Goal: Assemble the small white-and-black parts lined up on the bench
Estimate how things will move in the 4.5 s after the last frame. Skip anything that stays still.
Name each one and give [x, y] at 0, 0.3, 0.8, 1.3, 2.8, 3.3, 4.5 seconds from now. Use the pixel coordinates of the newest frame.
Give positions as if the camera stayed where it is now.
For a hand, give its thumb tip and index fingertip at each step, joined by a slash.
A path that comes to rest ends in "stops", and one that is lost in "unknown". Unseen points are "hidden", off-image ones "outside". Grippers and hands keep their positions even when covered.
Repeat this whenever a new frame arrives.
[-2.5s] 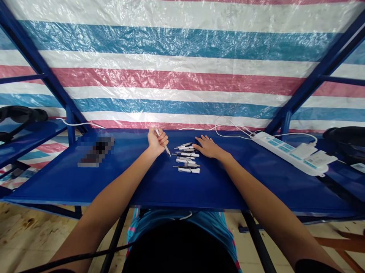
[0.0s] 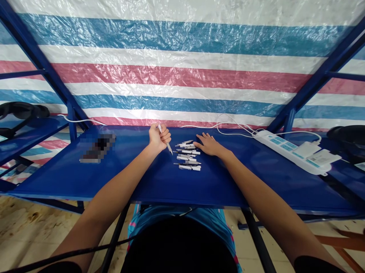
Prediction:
white pen: [165, 140] [165, 141] [166, 141] [156, 140] [163, 145] [159, 144] [153, 141]
left hand: [160, 123]/[157, 131] [160, 124]/[158, 132] [162, 124]/[159, 131] [158, 125]/[160, 130] [159, 139]/[163, 135] [161, 139]/[162, 137] [154, 133]/[159, 129]

